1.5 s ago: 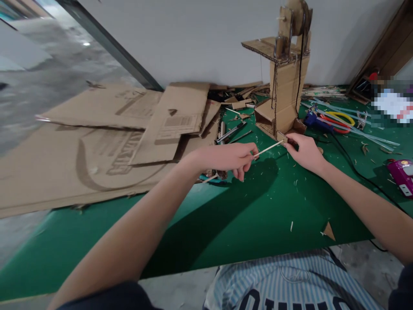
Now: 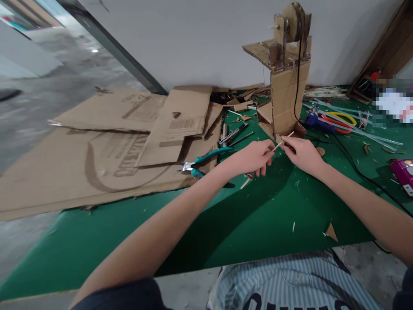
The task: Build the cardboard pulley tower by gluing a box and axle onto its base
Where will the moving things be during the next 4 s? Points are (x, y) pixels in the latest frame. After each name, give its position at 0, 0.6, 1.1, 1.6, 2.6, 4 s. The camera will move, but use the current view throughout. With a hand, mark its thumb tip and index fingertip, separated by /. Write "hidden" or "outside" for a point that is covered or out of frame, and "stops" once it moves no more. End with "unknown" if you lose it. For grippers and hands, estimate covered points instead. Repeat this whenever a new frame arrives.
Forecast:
wooden axle stick with cardboard end piece: (268, 156) (267, 157) (267, 155) (268, 151) (271, 148) (270, 148)
small cardboard disc: (320, 152) (320, 152) (318, 153) (316, 154) (301, 132) (297, 133)
left hand: (276, 154)/(275, 156) (256, 161)/(257, 163) (276, 147)/(272, 141) (271, 148)/(271, 152) stops
right hand: (284, 146)/(278, 140) (287, 145)/(284, 141) (299, 138)/(291, 136) (314, 156)/(312, 157) (303, 132)/(297, 130) (297, 138)/(291, 132)

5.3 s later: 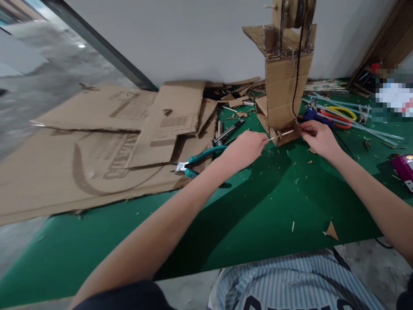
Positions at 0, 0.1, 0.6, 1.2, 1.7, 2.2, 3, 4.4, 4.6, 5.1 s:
cardboard pulley tower: (285, 76) (281, 76) (281, 76) (280, 76) (276, 74) (278, 75) (280, 77) (277, 76) stops
wooden axle stick with cardboard end piece: (268, 140) (272, 140) (265, 144) (265, 142) (263, 141) (266, 141) (269, 140) (268, 140) (267, 140) (281, 136)
left hand: (265, 141)/(264, 151) (265, 142)/(263, 151) (260, 149)/(254, 149) (259, 145)/(253, 154) (260, 144)/(254, 154) (260, 142)/(254, 150) (261, 143)/(257, 151) (263, 148)/(260, 146) (254, 156)/(251, 145) (263, 145)/(261, 147)
right hand: (301, 135)/(296, 130) (299, 136)/(295, 131) (297, 135)/(293, 130) (297, 134)/(292, 129) (296, 135)/(291, 130) (296, 135)/(291, 131) (296, 138)/(291, 137) (295, 139)/(288, 135) (294, 138)/(287, 135) (293, 139)/(287, 132)

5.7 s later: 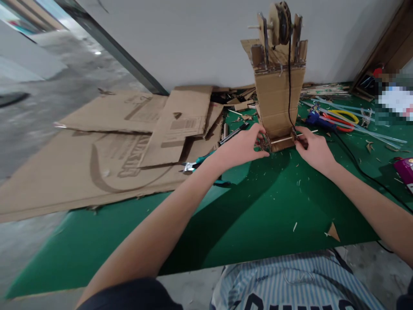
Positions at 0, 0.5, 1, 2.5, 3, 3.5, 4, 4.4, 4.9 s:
cardboard pulley tower: (278, 83) (281, 84) (284, 85) (267, 82) (267, 83) (268, 81) (271, 83) stops
small cardboard disc: hidden hidden hidden (313, 133) (312, 133) (311, 133) (302, 138) (293, 138) (298, 125)
left hand: (269, 155)/(266, 136) (274, 150)/(275, 142) (273, 152)/(275, 146) (263, 145)/(264, 136) (263, 145)/(265, 140) (262, 145)/(264, 142) (262, 146)/(265, 142) (263, 147)/(265, 142) (265, 146)/(268, 139)
right hand: (297, 143)/(291, 130) (298, 140)/(292, 132) (286, 144)/(282, 141) (314, 133)/(313, 127) (311, 133)/(312, 128) (309, 132)/(313, 130) (297, 140)/(302, 136) (294, 141)/(293, 134) (300, 136)/(298, 130)

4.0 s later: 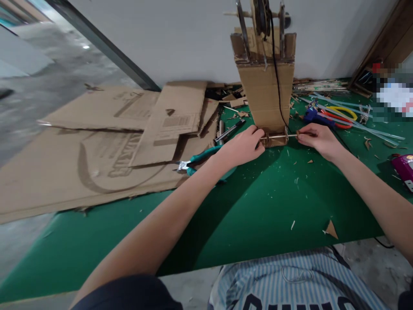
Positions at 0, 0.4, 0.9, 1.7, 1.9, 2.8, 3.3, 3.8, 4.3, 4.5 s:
wooden axle stick with cardboard end piece: (284, 136) (282, 137) (284, 136) (284, 136) (284, 135) (284, 127) stops
small cardboard disc: (299, 135) (291, 135) (295, 121) stops
blue hot glue gun: (313, 116) (313, 116) (313, 116) (312, 116) (312, 115) (324, 123) (300, 156) (293, 156) stops
left hand: (259, 143)/(261, 139) (260, 144)/(262, 140) (262, 143)/(265, 136) (261, 145)/(263, 132) (259, 144)/(262, 131) (270, 145)/(264, 139) (270, 148)/(263, 140) (270, 146)/(262, 142) (269, 141)/(265, 136) (268, 138)/(265, 141)
right hand: (295, 137)/(300, 133) (291, 138)/(290, 131) (297, 133)/(295, 126) (317, 121)/(319, 116) (316, 122)/(319, 115) (314, 129)/(314, 126) (307, 158)/(303, 151) (306, 158)/(304, 154) stops

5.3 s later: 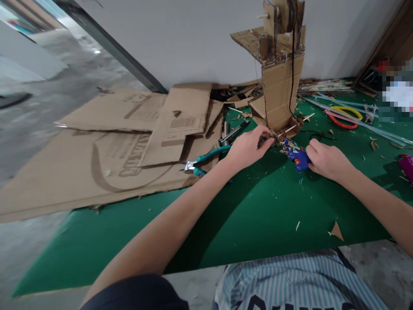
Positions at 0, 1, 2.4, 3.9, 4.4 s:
blue hot glue gun: (297, 157) (308, 155) (311, 117) (310, 119) (309, 143)
left hand: (271, 141)/(269, 136) (276, 149)/(282, 120) (277, 146)/(288, 133) (275, 147)/(284, 140) (268, 146)/(269, 135)
right hand: (311, 159)/(310, 156) (313, 155)/(309, 147) (301, 125)/(306, 120) (300, 128)/(305, 123) (304, 150)/(304, 139)

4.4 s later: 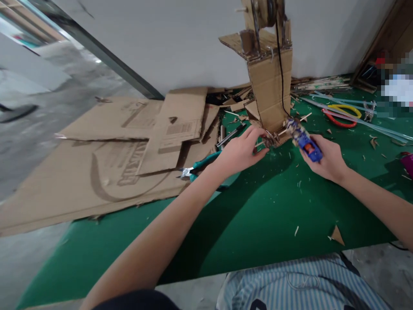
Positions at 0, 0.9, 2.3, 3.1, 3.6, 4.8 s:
wooden axle stick with cardboard end piece: (282, 133) (285, 132) (285, 133) (278, 134) (271, 134) (270, 135)
blue hot glue gun: (307, 144) (299, 155) (297, 156) (310, 134) (297, 134) (296, 136)
left hand: (266, 149)/(266, 137) (261, 147)/(258, 150) (261, 146)/(259, 149) (253, 139)/(252, 144) (249, 135)/(249, 137) (249, 134)/(250, 138)
right hand: (301, 152)/(302, 140) (299, 165)/(304, 161) (300, 166)/(304, 162) (295, 145)/(300, 151) (288, 145)/(298, 151) (289, 149)/(300, 156)

